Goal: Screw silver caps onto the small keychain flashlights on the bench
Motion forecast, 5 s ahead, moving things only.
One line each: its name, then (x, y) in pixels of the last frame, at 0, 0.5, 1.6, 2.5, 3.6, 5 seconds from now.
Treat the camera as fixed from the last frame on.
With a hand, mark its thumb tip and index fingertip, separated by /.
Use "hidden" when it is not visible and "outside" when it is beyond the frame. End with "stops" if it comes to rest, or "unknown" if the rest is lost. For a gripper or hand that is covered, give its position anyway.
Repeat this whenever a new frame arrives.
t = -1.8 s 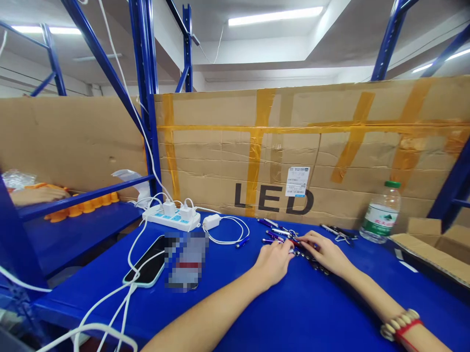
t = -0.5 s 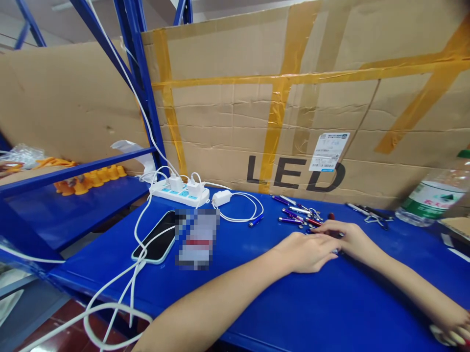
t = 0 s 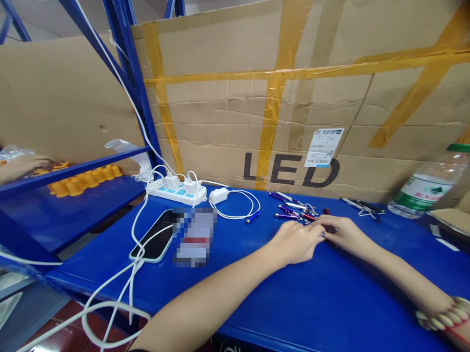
small blue keychain flashlight: (322, 234) (310, 222) (314, 225) (313, 228) (312, 224) (319, 230)
left hand: (322, 239)/(320, 234) (314, 227)/(311, 219) (313, 230)/(317, 228) (313, 231)/(314, 233) (311, 225)/(315, 220) (318, 235)/(318, 239)
right hand: (313, 231)/(312, 233) (320, 219)/(316, 215) (322, 230)/(321, 228) (317, 231)/(320, 234) (321, 226)/(315, 220) (328, 238)/(329, 239)

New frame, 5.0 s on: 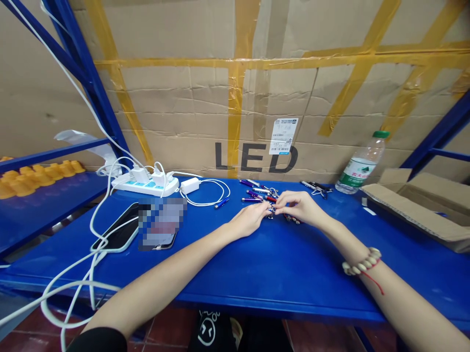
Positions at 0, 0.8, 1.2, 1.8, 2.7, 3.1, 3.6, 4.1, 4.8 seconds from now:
left hand: (270, 212)/(271, 215) (269, 212)/(272, 212) (268, 209)/(272, 209) (270, 208)/(276, 200) (267, 207)/(271, 206) (269, 212)/(270, 211) (268, 213)/(268, 216) (268, 211)/(271, 212) (266, 204)/(271, 200)
right hand: (274, 212)/(277, 213) (271, 210)/(276, 215) (271, 207)/(275, 211) (271, 204)/(275, 209) (271, 208)/(271, 206) (272, 212)/(274, 214) (270, 213)/(277, 217) (269, 211)/(275, 216) (272, 204)/(270, 199)

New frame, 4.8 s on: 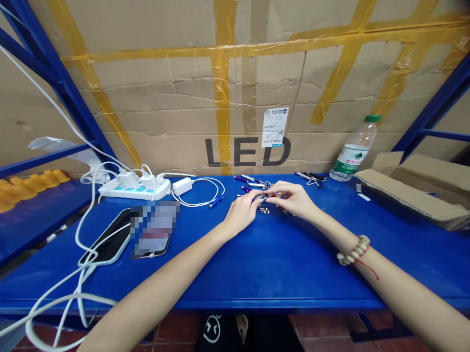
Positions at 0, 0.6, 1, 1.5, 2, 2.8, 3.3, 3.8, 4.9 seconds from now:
left hand: (261, 200)/(266, 194) (264, 203)/(269, 204) (262, 204)/(265, 205) (261, 201)/(263, 199) (259, 198)/(258, 199) stops
right hand: (266, 199)/(264, 194) (268, 203)/(268, 204) (265, 205)/(267, 206) (265, 192)/(268, 198) (270, 199)/(268, 199) (285, 197)/(281, 192) (284, 198)/(283, 197) (294, 196)/(294, 197) (288, 203)/(288, 204)

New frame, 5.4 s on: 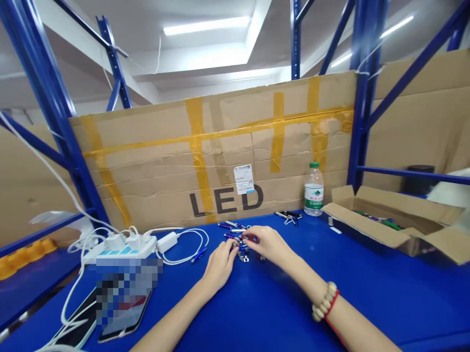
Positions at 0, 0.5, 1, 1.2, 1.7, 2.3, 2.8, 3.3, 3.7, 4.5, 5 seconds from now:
small blue keychain flashlight: (236, 244) (236, 245) (236, 246) (236, 246) (233, 250) (233, 248) (235, 250) (235, 251) (236, 252) stops
small silver flashlight cap: (243, 237) (239, 247) (243, 236) (242, 236) (235, 240) (237, 242) (237, 245) (236, 247) (239, 251) stops
left hand: (237, 246)/(239, 247) (238, 248)/(240, 253) (238, 246)/(238, 247) (239, 248)/(240, 251) (234, 252)/(237, 247) (233, 251)/(237, 247) (236, 254)/(241, 248) (234, 252)/(237, 247) (234, 254)/(239, 249) (236, 257)/(239, 257) (237, 257)/(242, 249)
right hand: (245, 238)/(242, 236) (237, 250)/(231, 246) (243, 236)/(244, 234) (243, 236)/(244, 233) (238, 241)/(232, 237) (238, 242)/(238, 244) (236, 247)/(236, 237) (236, 250)/(237, 249) (239, 254)/(237, 250) (240, 256)/(239, 256) (240, 255)/(240, 256)

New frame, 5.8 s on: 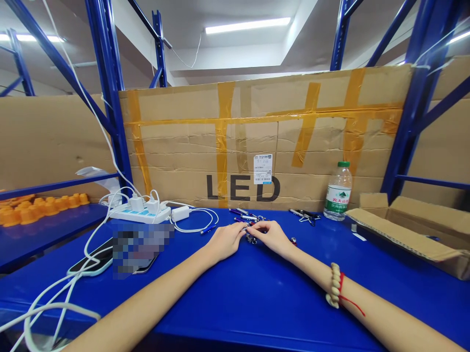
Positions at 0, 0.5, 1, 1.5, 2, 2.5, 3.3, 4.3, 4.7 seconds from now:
left hand: (244, 231)/(250, 228) (244, 229)/(247, 229) (247, 231)/(253, 231) (248, 235)/(253, 237) (246, 234)/(251, 234) (247, 233)/(252, 232) (245, 232)/(251, 229) (233, 234)/(237, 234) (243, 240)/(243, 240)
right hand: (248, 228)/(248, 235) (248, 227)/(247, 224) (250, 230)/(250, 233) (253, 233)/(254, 237) (251, 234)/(255, 238) (251, 231)/(255, 235) (249, 232)/(253, 234) (264, 233)/(263, 232) (264, 240)/(265, 240)

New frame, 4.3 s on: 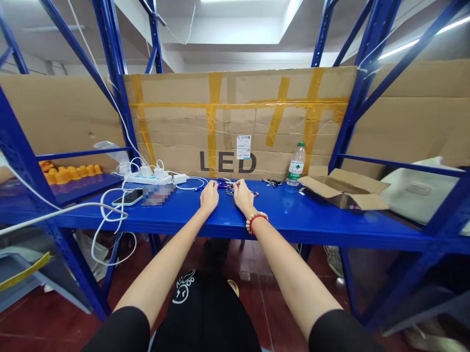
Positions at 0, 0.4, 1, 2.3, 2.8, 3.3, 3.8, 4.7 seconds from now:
left hand: (215, 184)/(218, 185) (221, 187)/(221, 188) (217, 189)/(218, 190) (215, 194)/(215, 192) (216, 194)/(215, 191) (218, 195)/(217, 192) (226, 199)/(228, 199) (227, 197)/(229, 194)
right hand: (234, 184)/(235, 185) (234, 188)/(236, 189) (229, 195)/(232, 197) (222, 201)/(224, 198) (224, 201)/(224, 200) (226, 200)/(226, 202) (231, 191)/(232, 191) (227, 194)/(228, 194)

